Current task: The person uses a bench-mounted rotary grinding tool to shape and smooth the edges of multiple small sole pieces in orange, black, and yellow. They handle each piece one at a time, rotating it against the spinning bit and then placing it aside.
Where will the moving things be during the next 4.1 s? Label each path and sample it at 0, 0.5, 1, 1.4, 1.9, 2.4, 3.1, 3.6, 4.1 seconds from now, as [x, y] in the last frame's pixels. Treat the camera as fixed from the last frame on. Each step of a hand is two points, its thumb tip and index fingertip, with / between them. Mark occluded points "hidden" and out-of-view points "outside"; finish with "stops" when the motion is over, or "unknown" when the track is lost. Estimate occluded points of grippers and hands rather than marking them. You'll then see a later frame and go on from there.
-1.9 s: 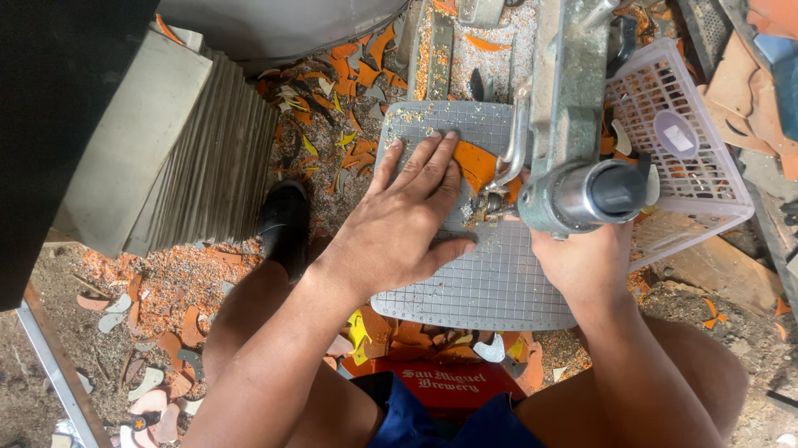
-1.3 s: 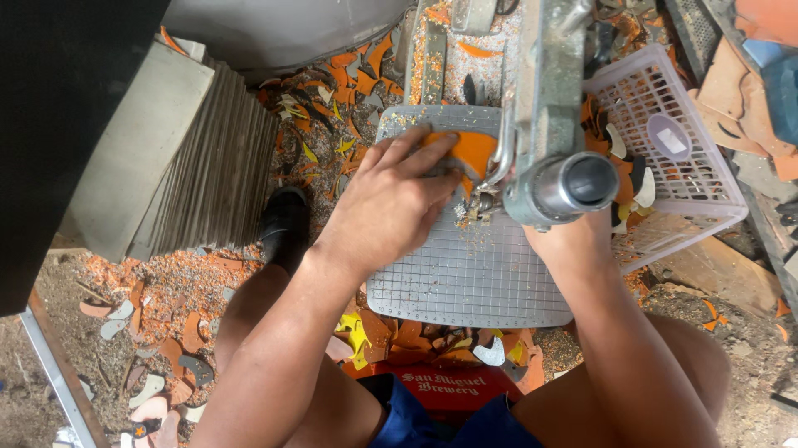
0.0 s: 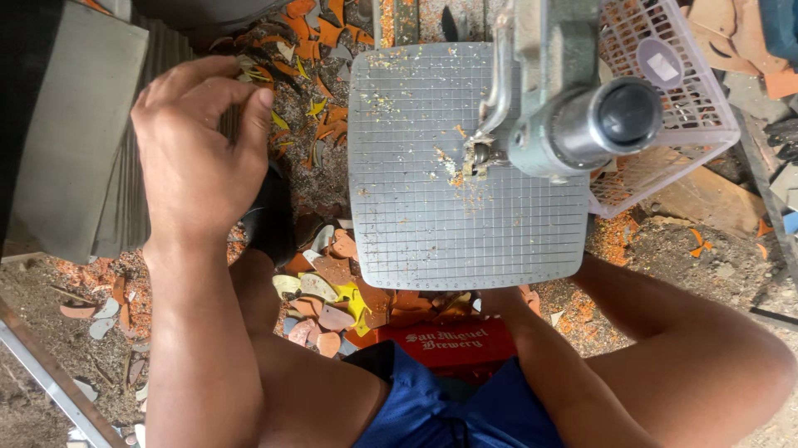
black sole piece: hidden hidden [504, 226] [483, 229] [480, 214] [478, 211] [482, 202] [484, 193] [486, 182]
left hand: [258, 100]/[249, 98] [289, 118]/[272, 113] [379, 176]/[367, 166] [470, 299]/[455, 263] [459, 269]/[445, 248] [460, 263]/[445, 246] [473, 251]/[459, 229] [483, 242]/[467, 224] [494, 229]/[475, 213]
right hand: [465, 280]/[471, 273] [544, 346]/[531, 346] [554, 263]/[522, 241] [512, 259]/[497, 236] [514, 238]/[499, 218] [513, 231]/[499, 216] [519, 205]/[505, 196] [518, 191]/[512, 168] [519, 176]/[521, 145]

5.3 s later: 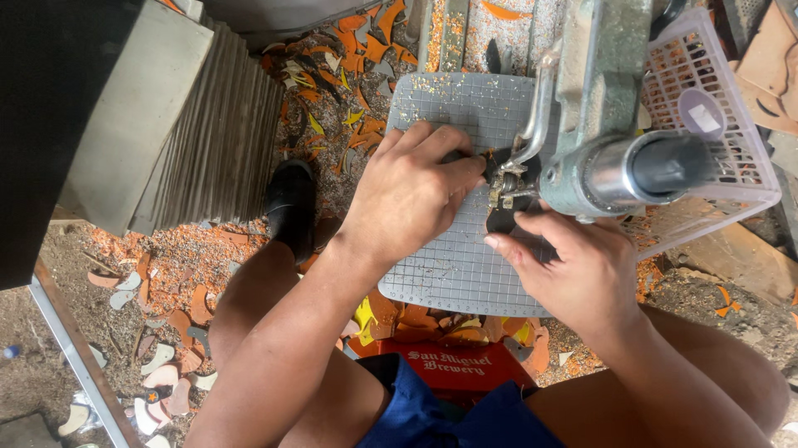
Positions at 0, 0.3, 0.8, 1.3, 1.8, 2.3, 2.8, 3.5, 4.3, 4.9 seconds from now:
black sole piece: [509, 193] [507, 185] [498, 155] [492, 146] [489, 141] [501, 121] [660, 117] hidden hidden hidden
orange sole piece: hidden hidden hidden hidden hidden hidden hidden hidden [513, 339] [512, 251]
thin black trimmed strip: hidden hidden hidden hidden hidden [436, 144] [343, 40] hidden hidden hidden
left hand: [462, 185]/[476, 174] [465, 182]/[473, 171] [456, 183]/[468, 177] [459, 182]/[465, 172] [463, 179]/[461, 169] [401, 140]/[411, 130] [327, 68]/outside [339, 128]/[322, 106] [365, 139]/[351, 118] [473, 293]/[461, 263]
right hand: [492, 244]/[523, 223] [494, 238]/[528, 227] [503, 227]/[529, 163] [512, 216]/[526, 153] [513, 208]/[525, 144] [620, 149]/[616, 129] [630, 125]/[641, 103] [462, 317]/[461, 302] [538, 345]/[532, 296] [540, 288]/[545, 249]

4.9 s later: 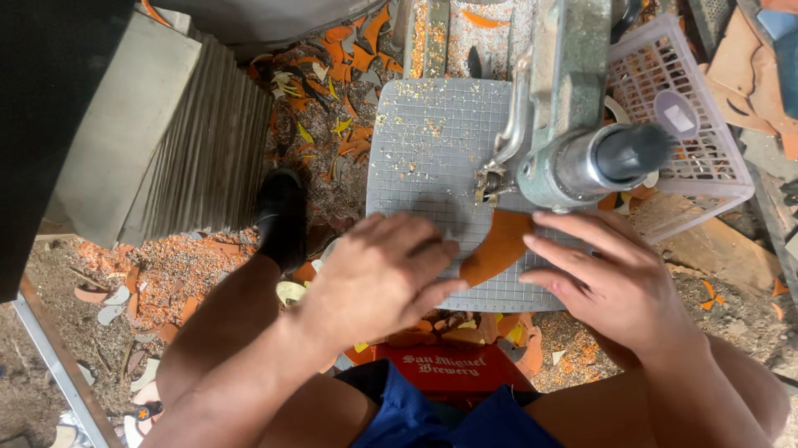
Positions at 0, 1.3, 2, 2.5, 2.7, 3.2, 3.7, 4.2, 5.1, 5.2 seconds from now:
orange sole piece: [497, 246] [483, 233] [489, 225] [489, 217] [491, 215] [491, 210] [489, 211] [489, 206] [480, 169] [478, 163]
left hand: [460, 289]/[448, 259] [457, 272]/[450, 237] [474, 265]/[461, 233] [478, 253]/[463, 230] [482, 252]/[466, 228] [486, 242]/[467, 219] [488, 259]/[462, 215] [430, 215]/[467, 172] [444, 210]/[456, 170] [445, 210]/[454, 170]
right hand: [527, 283]/[530, 244] [521, 249]/[505, 231] [531, 220]/[508, 211] [528, 212]/[511, 191] [524, 208]/[513, 185] [524, 205]/[522, 185] [521, 213]/[528, 190] [474, 248]/[497, 223] [486, 231]/[506, 160] [488, 230]/[505, 159]

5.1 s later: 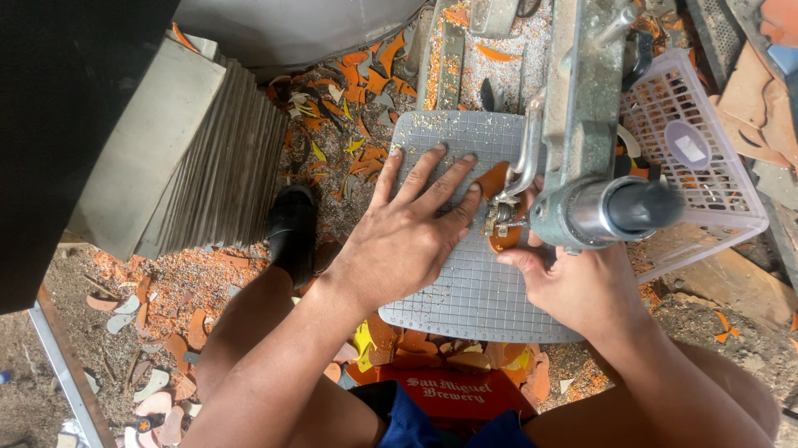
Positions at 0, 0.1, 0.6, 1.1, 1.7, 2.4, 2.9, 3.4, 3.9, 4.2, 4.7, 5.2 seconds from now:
orange sole piece: [496, 197] [495, 191] [492, 179] [489, 172] [496, 141] [632, 119] hidden hidden hidden hidden hidden hidden
orange sole piece: hidden hidden hidden hidden hidden hidden hidden hidden hidden [534, 344] [522, 290] [495, 276]
left hand: [460, 235]/[473, 197] [461, 236]/[471, 196] [461, 235]/[467, 197] [459, 233]/[465, 193] [461, 219]/[464, 176] [468, 195]/[469, 187] [339, 120]/[338, 83] [333, 163]/[320, 136] [354, 176]/[342, 151] [367, 183]/[356, 161] [395, 205]/[384, 182] [479, 335]/[469, 279]
right hand: [501, 257]/[523, 190] [502, 256]/[521, 188] [510, 245]/[526, 185] [510, 238]/[525, 187] [541, 202]/[546, 162] [655, 145]/[672, 126] [491, 305]/[488, 292] [423, 336]/[421, 329] [467, 386]/[453, 382] [575, 376]/[559, 361] [588, 340]/[583, 286] [503, 320]/[510, 282]

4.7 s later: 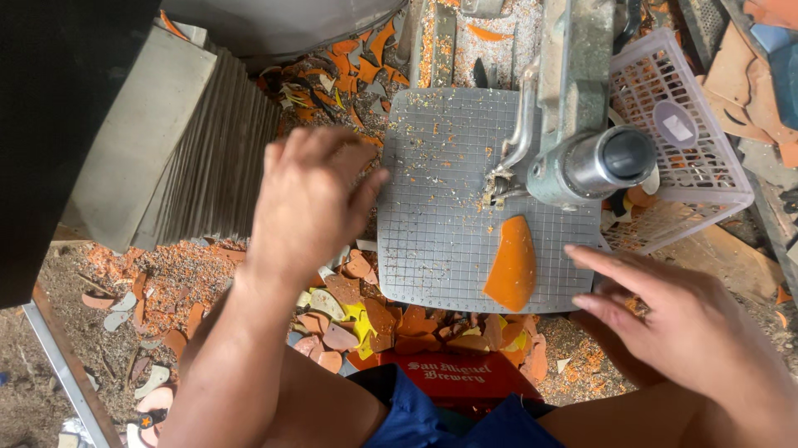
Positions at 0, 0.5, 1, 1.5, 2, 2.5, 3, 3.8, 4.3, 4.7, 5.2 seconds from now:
orange sole piece: [511, 264] [484, 252] [481, 242] [482, 240] [490, 236] [494, 234] [500, 231] [491, 211] [489, 190] [485, 175] [481, 166]
left hand: [382, 182]/[370, 159] [469, 307]/[458, 252] [463, 293]/[451, 242] [469, 287]/[452, 244] [490, 281]/[467, 238] [504, 272]/[473, 241] [512, 274]/[481, 236] [456, 226]/[474, 186] [464, 228]/[468, 181] [465, 226]/[465, 179] [464, 220]/[463, 173]
right hand: [576, 309]/[569, 256] [493, 293]/[498, 254] [488, 280]/[493, 244] [485, 272]/[493, 246] [505, 260]/[509, 241] [514, 252]/[518, 225] [531, 253]/[514, 218] [509, 250]/[508, 228] [527, 235]/[515, 217] [529, 225]/[518, 207] [517, 213]/[522, 182]

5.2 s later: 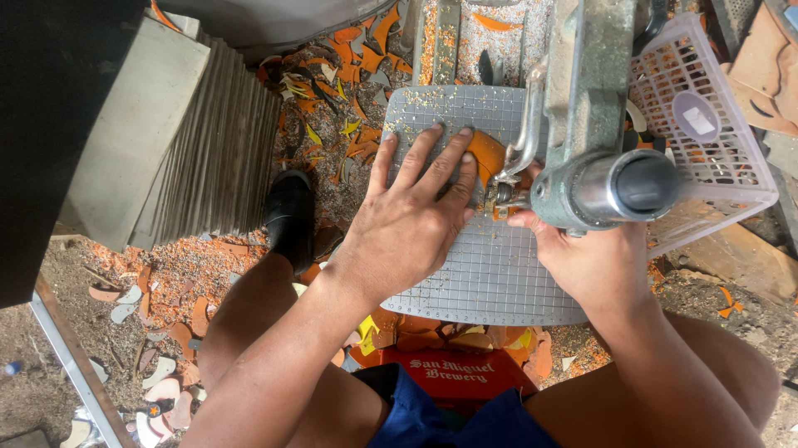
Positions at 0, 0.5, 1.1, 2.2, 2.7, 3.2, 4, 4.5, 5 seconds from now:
orange sole piece: [489, 158] [487, 152] [512, 145] hidden hidden hidden hidden hidden hidden
orange sole piece: hidden hidden hidden hidden hidden [525, 256] [492, 251] [490, 244] [497, 241]
left hand: [469, 216]/[470, 167] [469, 213]/[465, 160] [460, 186]/[492, 151] [325, 122]/[303, 77] [350, 135]/[333, 111] [399, 174]/[394, 148] [464, 305]/[463, 250] [469, 296]/[464, 241] [475, 293]/[469, 245]
right hand: [525, 209]/[531, 177] [527, 202]/[536, 168] [580, 167]/[588, 141] [517, 237]/[528, 226] [463, 288]/[465, 281] [550, 315]/[533, 297] [496, 291]/[509, 248] [493, 286]/[504, 242] [505, 272]/[512, 245]

